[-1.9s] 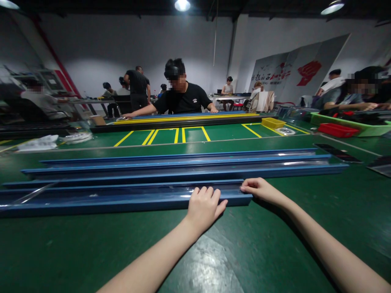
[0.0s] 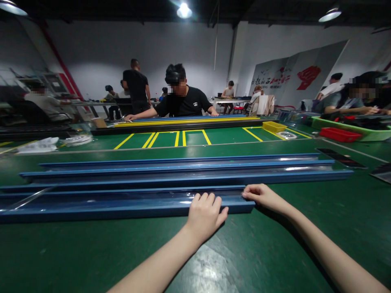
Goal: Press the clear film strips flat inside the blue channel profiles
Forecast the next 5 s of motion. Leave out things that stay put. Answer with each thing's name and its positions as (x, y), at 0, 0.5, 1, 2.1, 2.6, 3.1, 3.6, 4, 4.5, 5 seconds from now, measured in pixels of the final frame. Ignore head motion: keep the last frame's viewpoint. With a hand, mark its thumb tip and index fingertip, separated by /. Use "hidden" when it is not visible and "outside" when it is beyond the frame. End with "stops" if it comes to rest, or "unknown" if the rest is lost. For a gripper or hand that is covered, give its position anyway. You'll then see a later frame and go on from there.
long blue channel profile with clear film: (124, 204) (126, 204) (128, 206) (110, 205) (112, 206) (123, 204) (124, 204) (124, 205) (129, 203) (130, 203)
left hand: (226, 208)/(217, 207) (225, 208)/(218, 207) (224, 207)/(218, 207) (223, 209)/(220, 205) (219, 210)/(214, 195) (219, 210)/(209, 206) (220, 210)/(208, 208) (220, 209)/(208, 207) (220, 209)/(209, 207) (220, 210)/(211, 203)
right hand: (242, 195)/(245, 199) (242, 195)/(245, 200) (245, 190)/(250, 198) (230, 192)/(233, 199) (251, 189)/(253, 197) (258, 188)/(262, 198) (257, 187)/(262, 198) (256, 187)/(261, 197) (232, 193)/(236, 200) (232, 190)/(237, 197)

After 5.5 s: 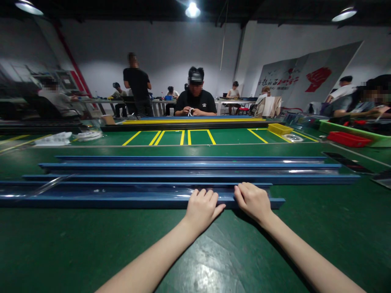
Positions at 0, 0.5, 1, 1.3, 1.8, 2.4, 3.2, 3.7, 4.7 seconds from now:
long blue channel profile with clear film: (141, 195) (142, 196) (149, 197) (150, 198) (150, 198) (151, 197) (146, 190) (140, 188) (140, 187)
left hand: (224, 206)/(215, 201) (225, 208)/(226, 196) (226, 207)/(217, 199) (226, 206)/(214, 205) (227, 207)/(214, 205) (227, 207)/(214, 205) (215, 197)/(208, 196) (213, 194)/(208, 193) (216, 192)/(209, 191)
right hand: (236, 188)/(240, 196) (243, 188)/(247, 197) (254, 187)/(259, 198) (255, 188)/(259, 198) (255, 188)/(259, 198) (255, 188)/(259, 199) (245, 179)/(251, 189) (243, 176)/(248, 186) (223, 178)/(227, 186)

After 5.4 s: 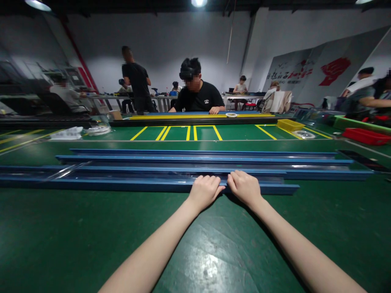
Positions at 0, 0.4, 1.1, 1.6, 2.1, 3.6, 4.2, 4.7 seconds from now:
long blue channel profile with clear film: (150, 181) (150, 181) (150, 180) (150, 180) (149, 181) (157, 182) stops
left hand: (224, 187)/(217, 186) (224, 188)/(216, 186) (224, 187)/(216, 185) (223, 186)/(214, 185) (224, 187)/(215, 185) (203, 189)/(193, 188) (203, 189)/(192, 189) (203, 189)/(193, 185)
right hand: (229, 175)/(232, 182) (230, 176)/(233, 182) (227, 177)/(233, 184) (227, 177)/(232, 184) (228, 175)/(232, 182) (245, 174)/(250, 185) stops

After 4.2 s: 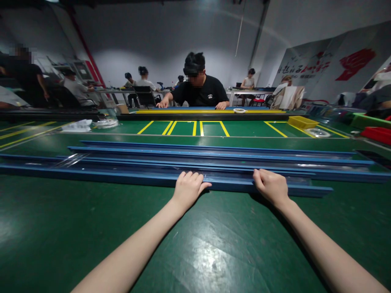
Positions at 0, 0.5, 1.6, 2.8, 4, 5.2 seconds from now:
long blue channel profile with clear film: (165, 177) (165, 177) (164, 176) (164, 176) (169, 177) (177, 177)
left hand: (211, 185)/(199, 184) (211, 184)/(201, 181) (211, 184)/(201, 181) (211, 184)/(201, 182) (211, 184)/(202, 182) (209, 184)/(201, 176)
right hand: (254, 172)/(259, 183) (254, 172)/(259, 183) (254, 171)/(259, 183) (242, 181)/(246, 183) (216, 183)/(217, 185) (243, 183)/(247, 188)

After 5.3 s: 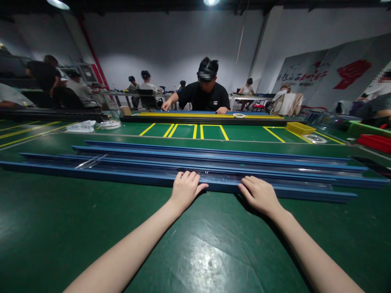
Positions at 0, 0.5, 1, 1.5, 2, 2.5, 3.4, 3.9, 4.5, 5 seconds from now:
long blue channel profile with clear film: (178, 177) (179, 178) (180, 178) (181, 178) (181, 179) (181, 178) (181, 179) (182, 179) (183, 178) (197, 178)
right hand: (240, 185)/(243, 190) (239, 185)/(243, 189) (239, 185)/(243, 189) (239, 185)/(243, 189) (239, 185)/(242, 188) (236, 187)/(237, 183) (236, 185)/(239, 187) (227, 188)/(230, 182) (224, 185)/(226, 187) (249, 187)/(250, 186)

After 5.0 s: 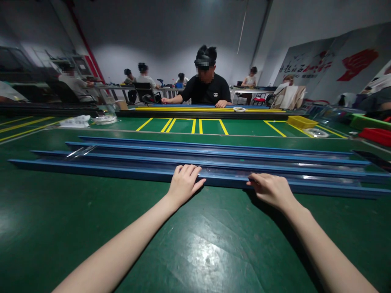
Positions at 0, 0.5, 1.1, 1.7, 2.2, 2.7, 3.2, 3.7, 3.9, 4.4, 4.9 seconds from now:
long blue channel profile with clear film: (195, 174) (196, 175) (196, 176) (196, 176) (196, 176) (196, 176) (196, 175) (197, 175) (201, 175) (210, 177) (214, 178)
left hand: (204, 180)/(202, 171) (205, 180)/(198, 178) (206, 180)/(197, 180) (206, 180)/(196, 179) (206, 180)/(196, 177) (206, 179)/(197, 177) (206, 180)/(196, 178) (206, 180)/(198, 174) (205, 179)/(199, 173) (205, 181)/(202, 174) (206, 181)/(201, 177)
right hand: (249, 183)/(250, 182) (250, 183)/(251, 183) (248, 182)/(250, 181) (248, 182)/(249, 180) (248, 182)/(250, 181) (248, 182)/(251, 182) (243, 183)/(245, 180) (231, 181)/(229, 180) (231, 180)/(231, 182) (250, 182)/(249, 183) (257, 183)/(256, 184)

